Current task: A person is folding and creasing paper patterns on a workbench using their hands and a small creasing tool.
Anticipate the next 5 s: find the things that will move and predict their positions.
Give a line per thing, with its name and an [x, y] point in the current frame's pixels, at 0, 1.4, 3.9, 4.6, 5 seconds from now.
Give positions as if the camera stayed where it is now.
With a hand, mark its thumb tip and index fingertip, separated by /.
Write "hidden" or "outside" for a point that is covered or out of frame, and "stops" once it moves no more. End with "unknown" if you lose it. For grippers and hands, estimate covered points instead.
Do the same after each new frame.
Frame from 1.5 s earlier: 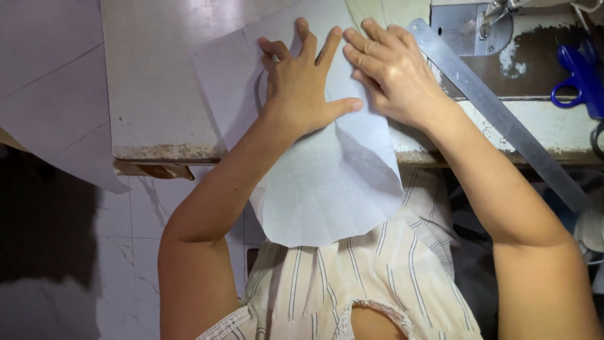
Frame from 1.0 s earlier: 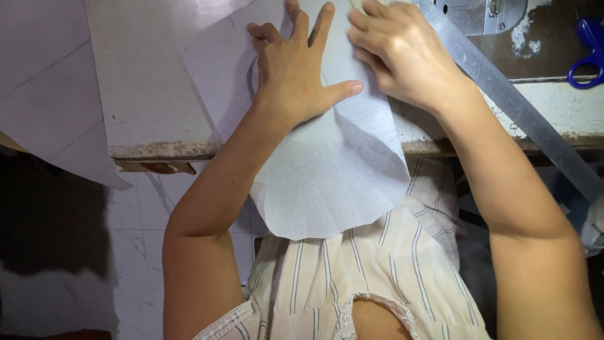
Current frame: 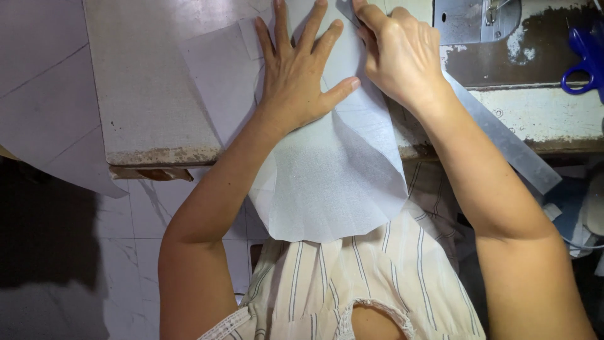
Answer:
white pattern sheet: [316, 127] [307, 123] [314, 134] [276, 91] [266, 96]
steel ruler: [451, 94] [486, 85] stops
left hand: [358, 82]/[339, 21] [310, 43]/[325, 14] unknown
right hand: [367, 30]/[359, 7] [355, 30]/[338, 22] [378, 141]/[360, 115] [336, 150]/[334, 110] [330, 132]/[325, 110]

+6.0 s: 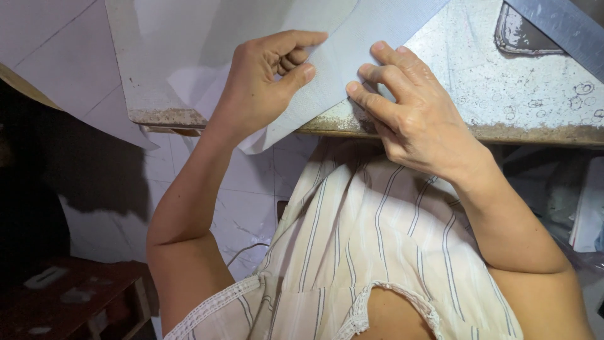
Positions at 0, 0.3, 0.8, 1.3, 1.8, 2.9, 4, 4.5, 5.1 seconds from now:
white pattern sheet: [293, 47] [289, 40] [294, 34] [295, 28] [297, 28] [293, 34] [275, 55] [281, 71] [281, 81]
steel ruler: [564, 30] [564, 30] [564, 30] [564, 30] [564, 30] [564, 30] [564, 30] [549, 107] [531, 197]
left hand: [314, 70]/[326, 37] [323, 62]/[328, 46] [321, 54]/[320, 55] [326, 52]/[319, 55] [327, 53]/[317, 58] [322, 56]/[321, 38] [319, 93]/[330, 83] [335, 96]/[354, 83] [341, 96]/[357, 83]
right hand: [370, 103]/[352, 86] [375, 104]/[353, 85] [382, 104]/[356, 83] [389, 116]/[345, 77] [382, 114]/[347, 78] [386, 111]/[348, 75] [359, 108]/[351, 101] unknown

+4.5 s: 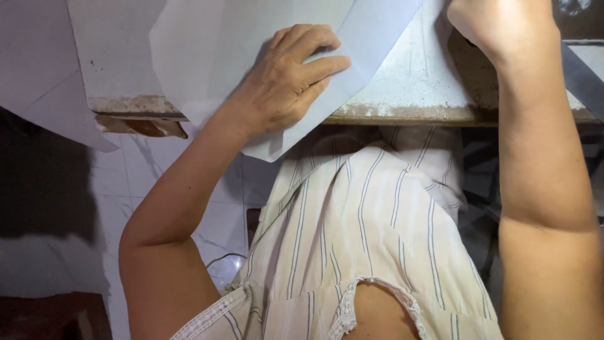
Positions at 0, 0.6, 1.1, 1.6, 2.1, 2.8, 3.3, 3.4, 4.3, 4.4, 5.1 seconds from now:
white pattern sheet: [274, 52] [273, 63] [270, 68] [268, 71] [276, 65] [269, 68] [271, 70] [269, 70] [282, 67] [285, 68] [298, 56]
steel ruler: [525, 62] [529, 144] [507, 112] [529, 159] [503, 146] [465, 133] [479, 144] [481, 141] [540, 97] [551, 89] [564, 49]
left hand: [326, 79]/[346, 66] [332, 80]/[348, 66] [332, 73]/[340, 60] [336, 59]/[334, 61] [340, 72]/[332, 59] [328, 63]/[340, 32] [340, 67]/[339, 29] [340, 66]/[339, 34] [341, 56]/[339, 55] [341, 57]/[344, 61] [348, 86]/[355, 68]

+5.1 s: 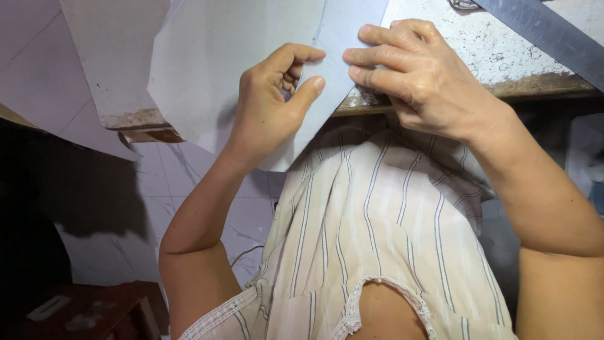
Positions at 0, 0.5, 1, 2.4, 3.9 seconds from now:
white pattern sheet: [264, 57] [269, 37] [277, 22] [282, 15] [279, 19]
left hand: [319, 81]/[323, 61] [316, 62]/[319, 54] [315, 53]/[318, 54] [322, 42]/[319, 39] [296, 54]/[324, 53]
right hand: [386, 85]/[352, 76] [385, 90]/[355, 76] [380, 79]/[358, 74] [376, 101]/[344, 66] [386, 107]/[342, 69]

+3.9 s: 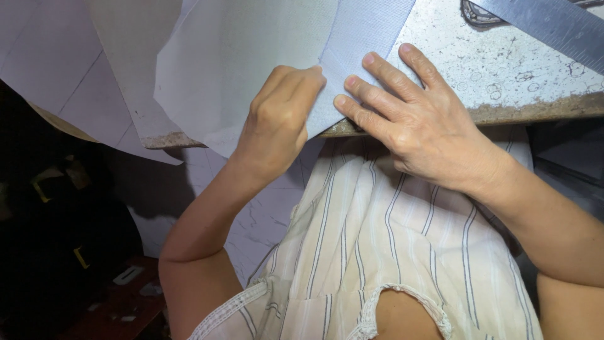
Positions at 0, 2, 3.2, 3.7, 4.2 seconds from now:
white pattern sheet: [274, 57] [256, 100] [254, 108] [262, 103] [274, 93]
steel ruler: [547, 24] [602, 115] [523, 129] [584, 159] [523, 172]
left hand: [292, 90]/[318, 88] [314, 116]/[320, 102] [323, 109]/[321, 104] [322, 103]/[321, 109] [325, 74]/[318, 63]
right hand: [395, 129]/[341, 98] [431, 97]/[404, 77] [392, 114]/[371, 98] [416, 131]/[401, 104] [385, 116]/[360, 90]

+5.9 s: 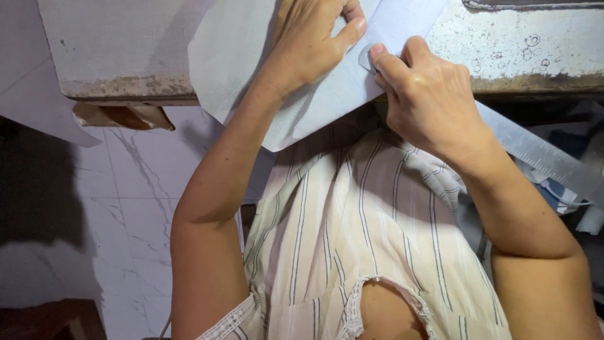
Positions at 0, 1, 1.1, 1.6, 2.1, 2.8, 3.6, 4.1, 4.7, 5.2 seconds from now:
white pattern sheet: [297, 52] [304, 33] [315, 27] [319, 12] [317, 0] outside outside outside outside outside
steel ruler: [505, 134] [592, 19] stops
left hand: [360, 25]/[350, 31] outside outside [355, 52]/[353, 18] [356, 30]/[372, 18] [350, 26]/[358, 21] [351, 24]/[355, 19] [348, 23]/[348, 18] [349, 19]/[344, 18] [346, 19]/[344, 14]
right hand: [387, 74]/[376, 48] [459, 12]/[454, 14] [406, 31]/[393, 25] [407, 31]/[402, 31] [385, 37]/[403, 34] [388, 33]/[400, 25] [396, 34]/[381, 30] [407, 74]/[385, 34] [403, 64]/[383, 34] [407, 63]/[385, 31]

